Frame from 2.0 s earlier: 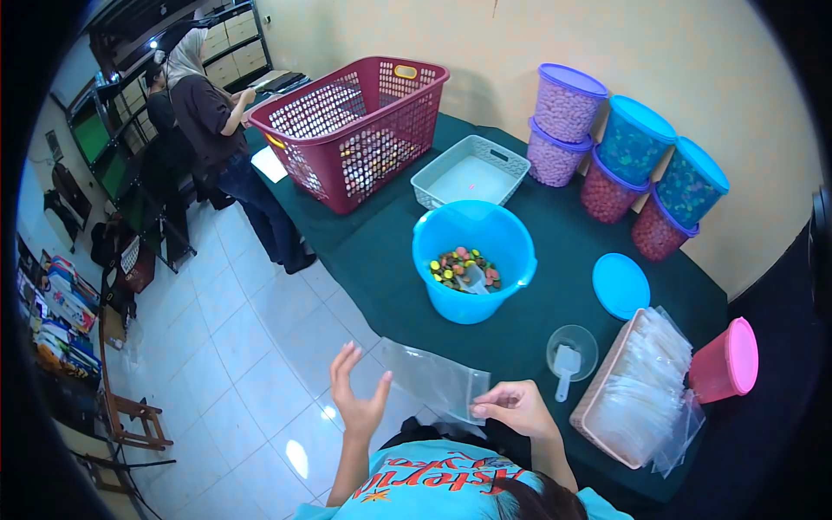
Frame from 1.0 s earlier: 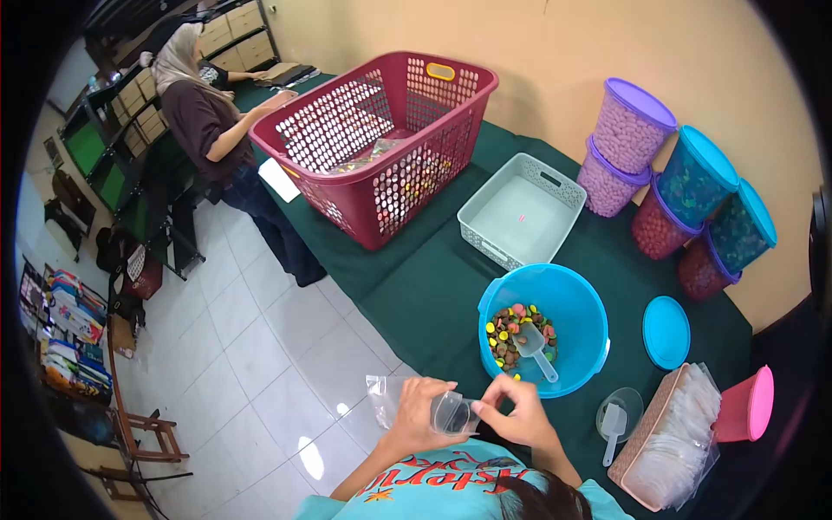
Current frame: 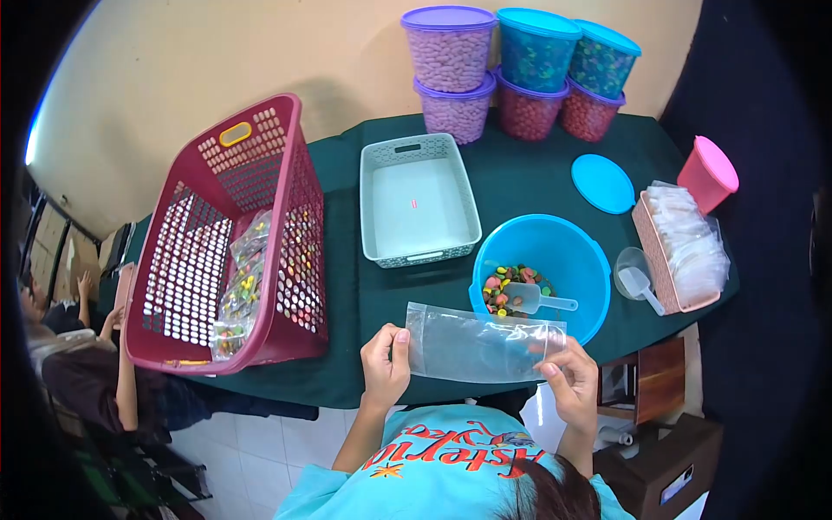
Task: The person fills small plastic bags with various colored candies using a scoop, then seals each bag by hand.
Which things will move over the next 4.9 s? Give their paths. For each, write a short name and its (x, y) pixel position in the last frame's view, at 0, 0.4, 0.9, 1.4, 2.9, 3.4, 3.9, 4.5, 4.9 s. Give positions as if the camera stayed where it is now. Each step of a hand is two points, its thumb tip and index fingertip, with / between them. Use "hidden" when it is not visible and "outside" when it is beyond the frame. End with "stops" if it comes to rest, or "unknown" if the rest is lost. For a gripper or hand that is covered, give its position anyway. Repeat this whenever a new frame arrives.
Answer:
clear plastic zip bag: (485, 346) (476, 355) (485, 363) (481, 379) (477, 322) (494, 351) (479, 341) (502, 353) (497, 354)
clear plastic scoop: (530, 299) (530, 299) (530, 299) (528, 299) (531, 284) (538, 296) (546, 306) (506, 287) (498, 314)
left hand: (404, 330)/(406, 344) (466, 378)/(434, 325) (509, 388)/(488, 331) (482, 378)/(443, 338) (481, 344)/(450, 284) (499, 383)/(476, 321) (498, 374)/(467, 316) (518, 394)/(471, 304) (520, 389)/(479, 312)
right hand: (542, 368)/(539, 367) (516, 375)/(517, 372) (544, 361)/(542, 340) (555, 311)/(553, 303) (543, 293)/(549, 290) (553, 292)/(561, 290) (570, 301)/(556, 293) (524, 298)/(519, 284) (525, 307)/(519, 305)

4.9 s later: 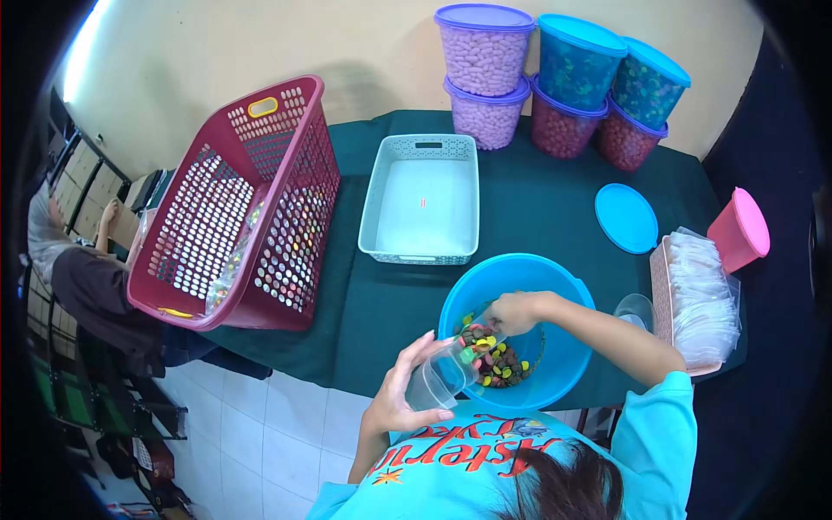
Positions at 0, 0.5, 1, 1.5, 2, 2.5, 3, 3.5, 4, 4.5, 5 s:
clear plastic zip bag: (437, 380) (442, 353) (492, 338) (501, 344) (458, 339) (368, 346) (432, 356) (426, 357) (465, 361) (486, 373) (460, 364)
clear plastic scoop: (481, 331) (524, 309) (553, 296) (550, 321) (568, 300) (513, 313) (496, 307) (485, 337) (563, 253) (522, 278) (548, 290)
left hand: (453, 421)/(430, 333) (469, 387)/(447, 319) (526, 372)/(504, 285) (537, 379)/(520, 291) (477, 384)/(442, 283) (301, 343)/(353, 289) (368, 318)/(448, 304) (364, 323)/(443, 307) (409, 308)/(492, 310) (450, 316)/(523, 317) (405, 318)/(474, 311)
right hand: (500, 334)/(496, 331) (559, 300)/(553, 302) (593, 286)/(587, 282) (594, 314)/(587, 298) (604, 307)/(610, 291) (529, 326)/(528, 310) (515, 331)/(509, 309) (502, 326)/(505, 325) (594, 231)/(593, 234) (548, 256)/(549, 253) (568, 279)/(574, 272)

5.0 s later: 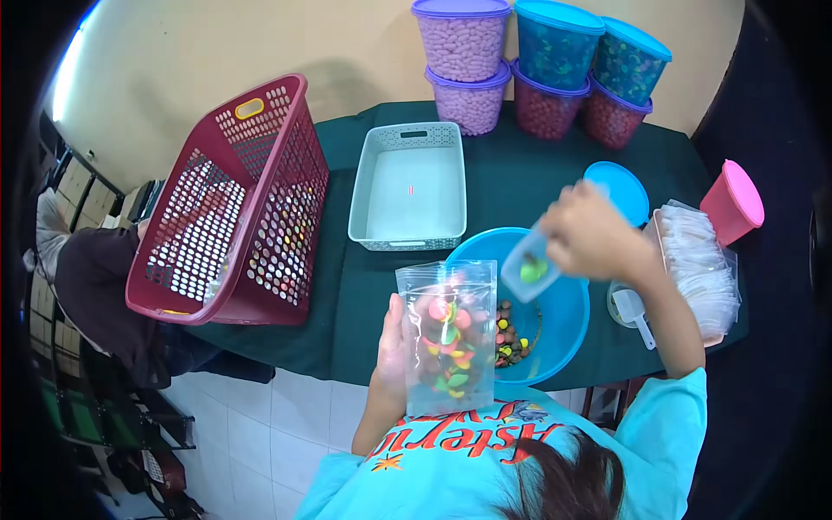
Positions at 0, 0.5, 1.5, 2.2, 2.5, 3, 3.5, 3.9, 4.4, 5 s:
clear plastic zip bag: (449, 338) (488, 354) (554, 405) (404, 512) outside outside (241, 420) (150, 294) (180, 224) hidden
clear plastic scoop: (536, 263) (521, 281) (498, 308) stops
left hand: (390, 293)/(460, 284) (435, 324)/(464, 305) (533, 395)/(539, 391) (379, 517)/(382, 507) outside outside (215, 422)/(215, 421) (152, 340)/(130, 331) (240, 394)/(249, 382) (353, 447)/(364, 445)
right hand: (552, 246)/(559, 241) (560, 322)/(544, 308) (572, 384)/(574, 380) (384, 512)/(378, 502) outside outside (250, 417)/(242, 408) (292, 360)/(287, 344) (282, 381)/(285, 370) (358, 459)/(367, 450)

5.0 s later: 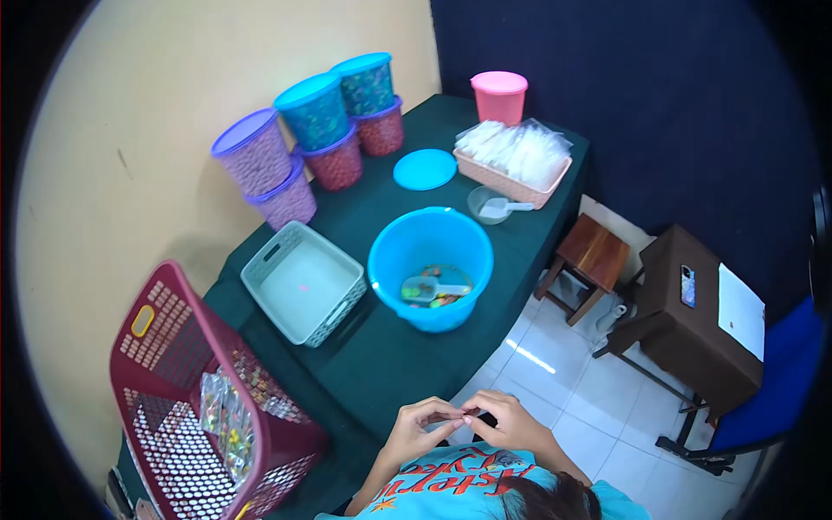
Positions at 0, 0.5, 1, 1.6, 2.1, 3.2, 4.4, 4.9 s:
clear plastic zip bag: hidden hidden hidden hidden hidden (534, 246) (522, 265) (504, 286)
left hand: (457, 424)/(460, 413) (571, 322)/(572, 317) (571, 236)/(576, 235) (551, 203)/(543, 204) (543, 184)/(530, 188) (541, 261)/(531, 265) unknown
right hand: (469, 423)/(465, 412) (579, 322)/(576, 317) (584, 240)/(579, 238) (568, 170)/(565, 167) (542, 163)/(542, 159) (537, 210)/(530, 216) (520, 259)/(518, 256) (504, 271)/(498, 270)

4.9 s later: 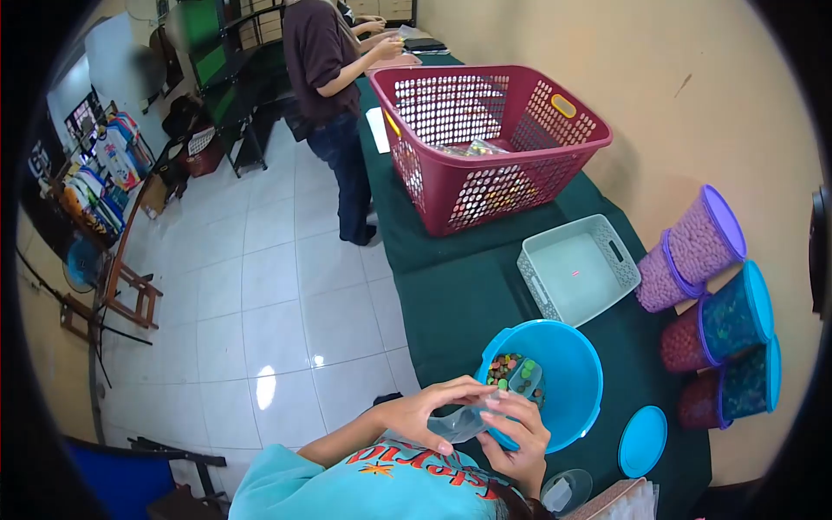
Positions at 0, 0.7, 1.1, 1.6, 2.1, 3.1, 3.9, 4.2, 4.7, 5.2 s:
clear plastic zip bag: (463, 421) (501, 354) (509, 333) (489, 347) (467, 393) (483, 408) (503, 396) (504, 397) (500, 402) (495, 401)
left hand: (451, 456)/(496, 390) (479, 344)/(530, 360) (487, 330)/(528, 350) (462, 349)/(518, 350) (444, 397)/(496, 382) (460, 411)/(510, 394) unknown
right hand: (478, 434)/(482, 422) (508, 358)/(524, 343) (505, 341)/(533, 323) (487, 354)/(514, 336) (467, 396)/(495, 371) (484, 402)/(510, 392) (497, 396)/(527, 393) (505, 397)/(527, 398) (508, 397)/(522, 397) (500, 402)/(512, 402)

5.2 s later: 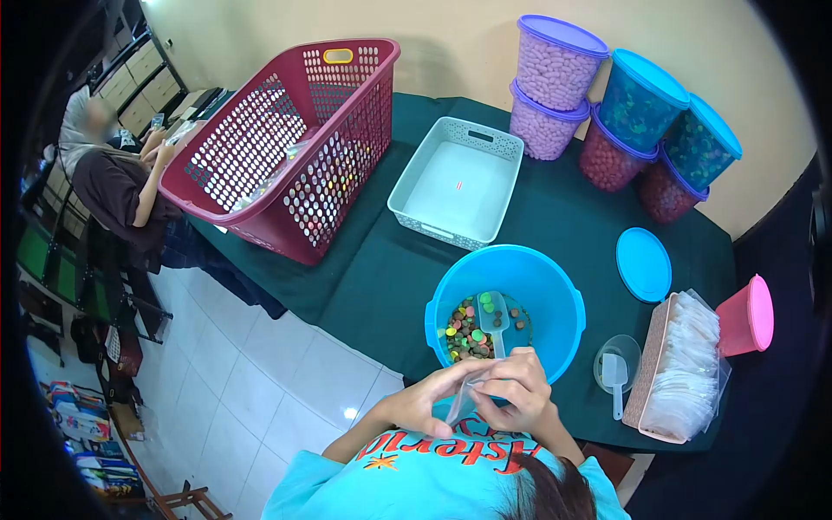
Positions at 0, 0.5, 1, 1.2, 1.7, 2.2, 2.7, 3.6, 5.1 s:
clear plastic zip bag: (464, 396) (475, 393) (458, 350) (449, 347) (440, 378) (413, 375) (340, 306) (359, 247) (383, 314)
clear plastic scoop: (493, 316) (493, 316) (493, 316) (493, 316) (493, 316) (493, 316) (491, 313) (508, 363) (498, 334)
blue plastic bucket: (504, 316) (504, 316) (504, 316) (504, 316) (504, 316) (504, 316) (504, 316) (513, 340) (506, 319)
left hand: (446, 436)/(496, 363) (431, 417)/(447, 377) (397, 350)/(391, 338) (392, 348)/(387, 341) (381, 400)/(418, 303) (393, 412)/(437, 342) (323, 320)/(356, 268) (341, 261)/(376, 230) (371, 351)/(395, 283)
right hand: (471, 390)/(479, 388) (534, 376)/(546, 366) (529, 365)/(530, 358) (524, 363)/(527, 357) (495, 396)/(495, 387) (457, 404)/(445, 394) (478, 326)/(489, 324) (487, 338)/(492, 334) (505, 318)/(496, 306)

